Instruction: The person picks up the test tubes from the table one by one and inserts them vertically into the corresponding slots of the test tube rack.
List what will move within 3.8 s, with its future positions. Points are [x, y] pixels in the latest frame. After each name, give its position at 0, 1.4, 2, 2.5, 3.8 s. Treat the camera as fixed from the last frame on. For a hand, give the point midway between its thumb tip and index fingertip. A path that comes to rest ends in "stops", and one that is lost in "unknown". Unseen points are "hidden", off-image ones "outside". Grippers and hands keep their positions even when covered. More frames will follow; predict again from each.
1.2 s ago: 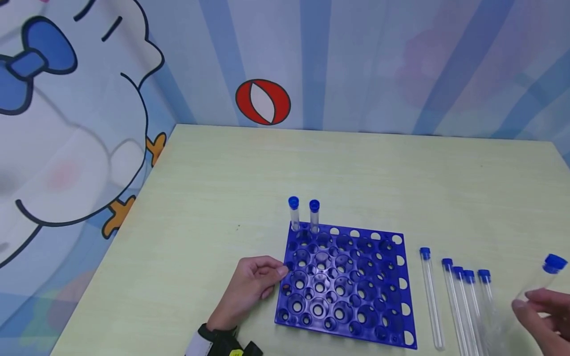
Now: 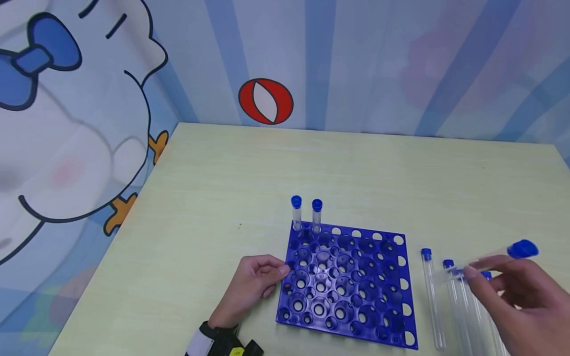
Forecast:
clear test tube with blue cap: [485, 263] [398, 227] [374, 217] [360, 213] [343, 219]
right hand: [458, 258] [383, 228] [360, 222] [349, 218] [336, 222]

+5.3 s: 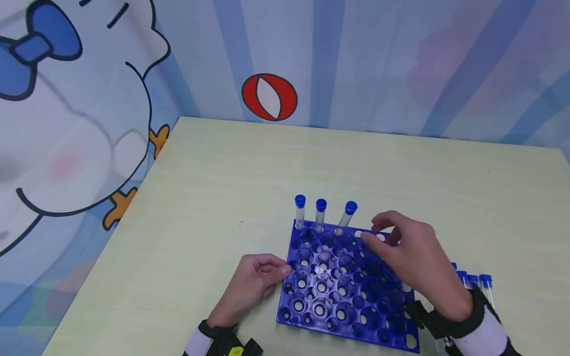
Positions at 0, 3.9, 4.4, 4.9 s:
clear test tube with blue cap: [490, 300] [542, 297] [522, 298] [506, 281]
right hand: [359, 227] [508, 297] [491, 288] [471, 274]

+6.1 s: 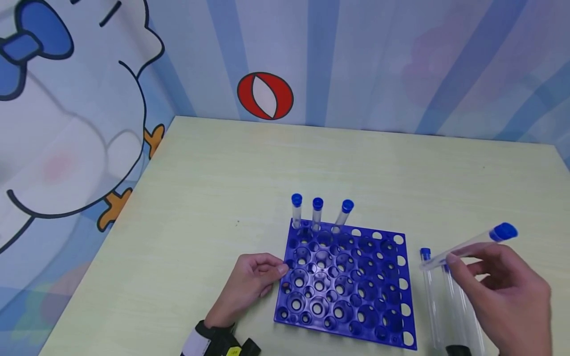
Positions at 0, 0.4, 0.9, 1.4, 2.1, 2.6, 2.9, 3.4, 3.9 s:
clear test tube with blue cap: [468, 248] [453, 237] [433, 227] [416, 219] [388, 213] [378, 214] [370, 217] [364, 222] [363, 222]
right hand: [440, 245] [426, 236] [411, 228] [396, 222] [373, 219] [363, 219] [358, 220] [356, 226] [355, 227]

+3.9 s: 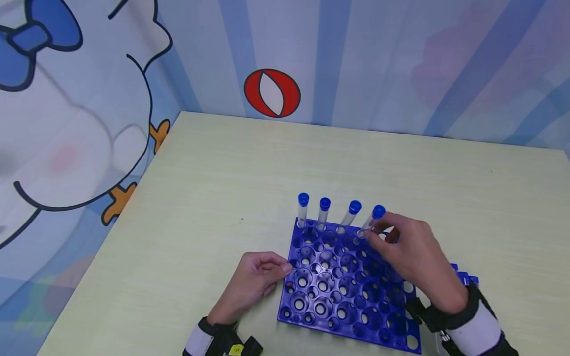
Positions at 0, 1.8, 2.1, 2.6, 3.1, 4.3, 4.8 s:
clear test tube with blue cap: [474, 282] [474, 282] [480, 317] [481, 317] [505, 301] [493, 271] [476, 244]
right hand: [361, 228] [464, 302] [462, 305] [460, 306] [483, 288] [466, 263] [446, 238]

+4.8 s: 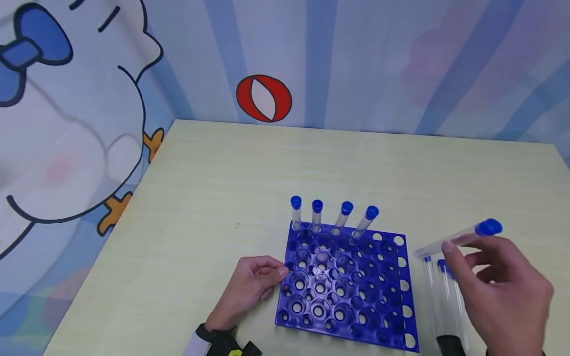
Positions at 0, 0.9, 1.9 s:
clear test tube with blue cap: [457, 240] [414, 218] [396, 220]
right hand: [438, 235] [402, 217] [385, 218]

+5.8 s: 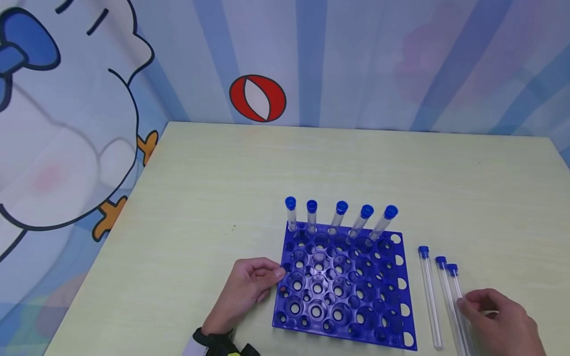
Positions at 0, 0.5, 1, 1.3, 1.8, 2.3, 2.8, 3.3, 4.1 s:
clear test tube with blue cap: [462, 311] [462, 310] [475, 301] [483, 293] [493, 290] [493, 287] [476, 262] [457, 240] [428, 224]
right hand: [446, 289] [443, 292] [457, 283] [467, 273] [475, 278] [473, 276] [457, 253] [440, 232] [415, 219]

